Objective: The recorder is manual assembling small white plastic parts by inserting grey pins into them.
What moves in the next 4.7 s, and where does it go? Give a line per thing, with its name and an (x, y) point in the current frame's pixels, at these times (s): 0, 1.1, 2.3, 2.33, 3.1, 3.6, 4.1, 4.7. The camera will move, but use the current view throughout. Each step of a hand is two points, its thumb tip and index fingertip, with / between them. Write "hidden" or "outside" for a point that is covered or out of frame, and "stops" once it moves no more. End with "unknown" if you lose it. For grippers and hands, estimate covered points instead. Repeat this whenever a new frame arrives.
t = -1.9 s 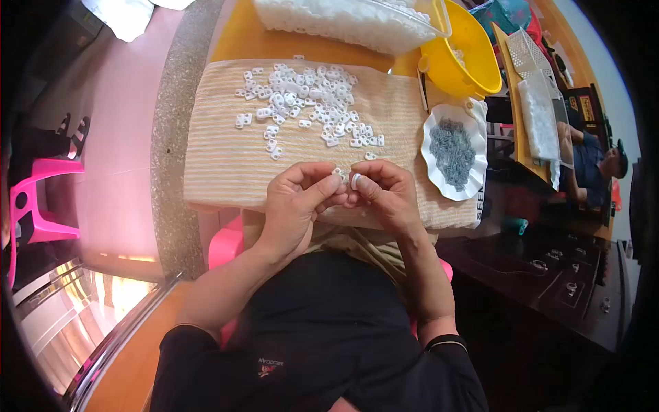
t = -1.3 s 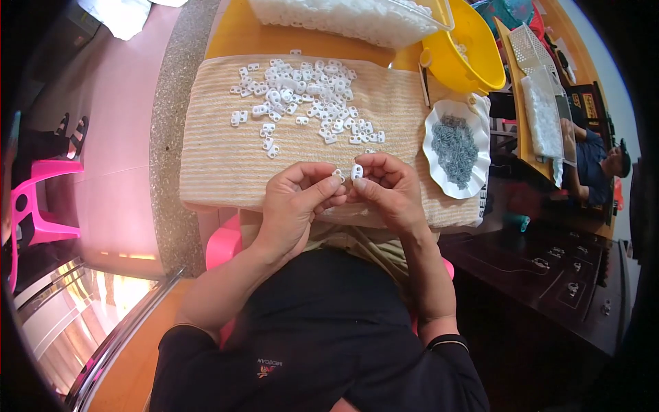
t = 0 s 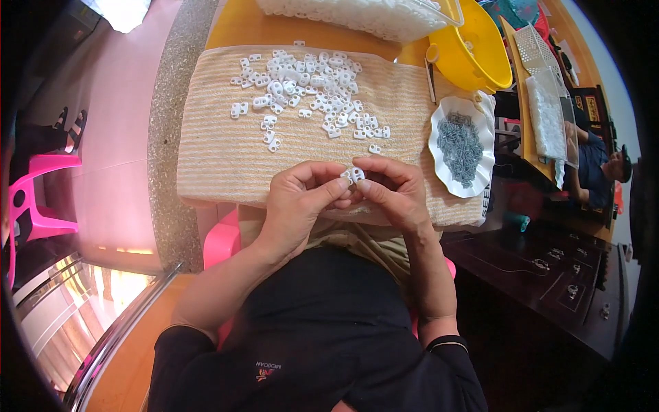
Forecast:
small white plastic part: (348, 176) (350, 180) (355, 197) (355, 196) hidden hidden hidden hidden
white two-hole plastic cover: (357, 175) (359, 178) (360, 198) (360, 197) hidden hidden hidden hidden
left hand: (343, 181)/(344, 170) (344, 183)/(348, 172) (352, 202)/(346, 198) (352, 201)/(346, 197) (357, 193)/(356, 192) (357, 191)/(358, 189) (358, 191)/(360, 189) (356, 187)/(356, 184)
right hand: (363, 184)/(355, 161) (363, 187)/(354, 167) (362, 211)/(351, 188) (361, 212)/(352, 188) (487, 104)/(489, 88) (416, 97)/(417, 82) (376, 130)/(377, 118) (383, 128)/(382, 121)

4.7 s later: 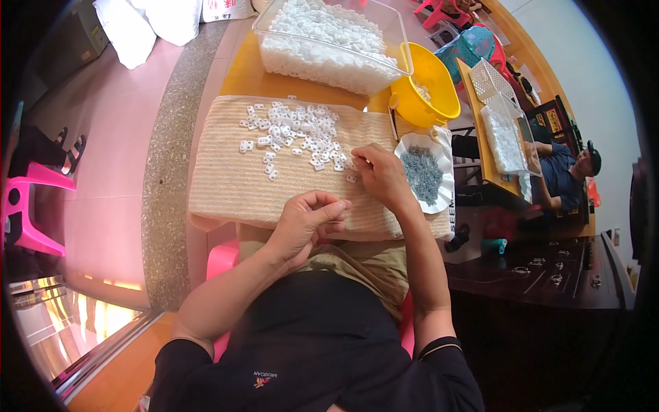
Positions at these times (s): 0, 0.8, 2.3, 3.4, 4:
small white plastic part: hidden (341, 201) (344, 208) (349, 214) (349, 208)
left hand: (338, 204)/(338, 203) (334, 198)/(335, 196) (338, 208)/(338, 201) (345, 219)/(347, 210) (342, 210)/(346, 210)
right hand: (357, 162)/(355, 157) (344, 206)/(339, 197) (402, 191)/(405, 185) (409, 172)/(410, 172) (408, 172)/(410, 171)

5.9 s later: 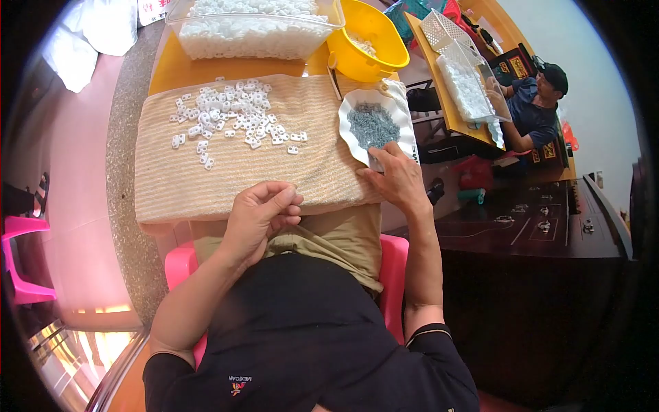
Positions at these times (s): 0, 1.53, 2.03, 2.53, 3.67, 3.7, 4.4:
small grey pin: hidden hidden (361, 167) (311, 207) hidden hidden (305, 199)
right hand: (368, 172)/(375, 152) (365, 169)/(372, 158) (361, 172)/(365, 167) (318, 214)/(322, 208) (308, 207)/(305, 204) (308, 206)/(305, 203) (311, 200)/(307, 198)

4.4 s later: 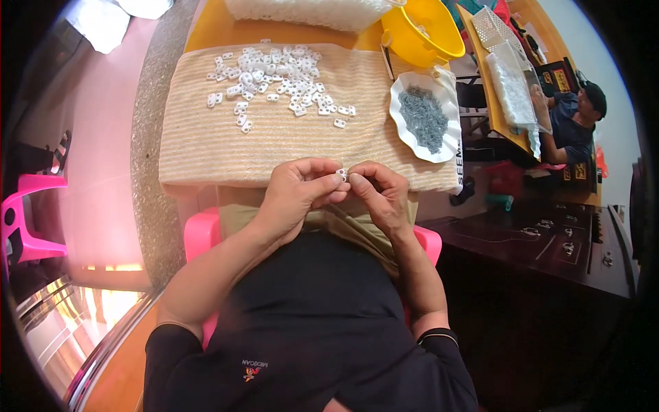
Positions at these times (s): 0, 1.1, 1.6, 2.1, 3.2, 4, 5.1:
small white plastic part: (342, 174) (342, 178) (342, 179) (341, 173) (332, 162) (331, 159) (324, 150)
left hand: (337, 176)/(339, 169) (338, 180)/(339, 173) (340, 183)/(341, 175) (337, 174)/(339, 169) (327, 163)/(328, 157) (328, 160)/(329, 154) (317, 153)/(319, 145)
right hand: (354, 179)/(349, 176) (351, 179)/(345, 181) (350, 180)/(342, 183) (354, 174)/(343, 173) (346, 99)/(344, 93) (323, 78)/(324, 71) (342, 136)/(335, 122)

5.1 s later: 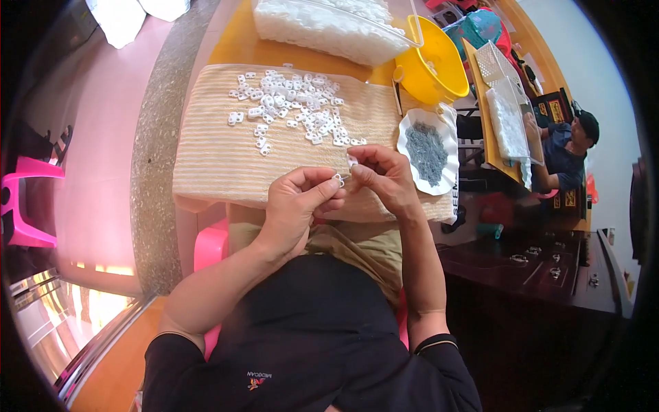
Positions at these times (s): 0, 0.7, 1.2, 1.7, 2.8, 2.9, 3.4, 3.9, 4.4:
white two-hole plastic cover: (352, 162) (353, 173) (361, 171) (354, 175) (353, 181) (353, 182) (355, 182) (355, 183) (349, 187)
right hand: (354, 167)/(348, 153) (353, 182)/(349, 166) (362, 175)/(356, 166) (357, 182)/(352, 165) (356, 190)/(349, 171) (356, 190)/(350, 171) (357, 191)/(350, 172) (357, 191)/(350, 173) (353, 194)/(347, 176)

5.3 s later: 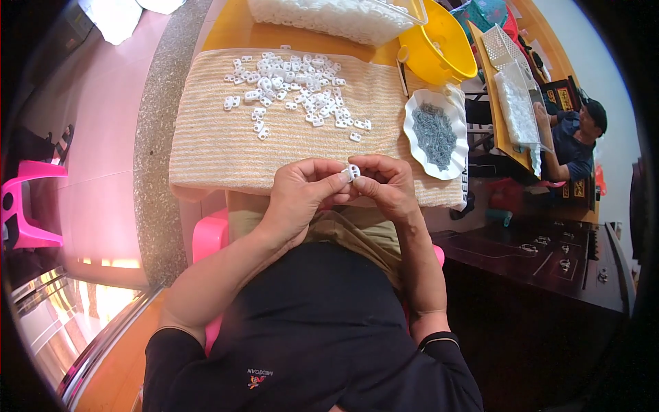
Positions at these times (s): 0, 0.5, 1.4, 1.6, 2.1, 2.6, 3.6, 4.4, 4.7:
small white plastic part: (348, 174) (349, 177) (351, 177) (350, 179) (351, 184) (359, 182) hidden hidden hidden
left hand: (345, 172)/(347, 171) (346, 178)/(346, 173) (344, 178)/(345, 173) (345, 180)/(343, 174) (348, 187)/(341, 185) (351, 182)/(348, 181) stops

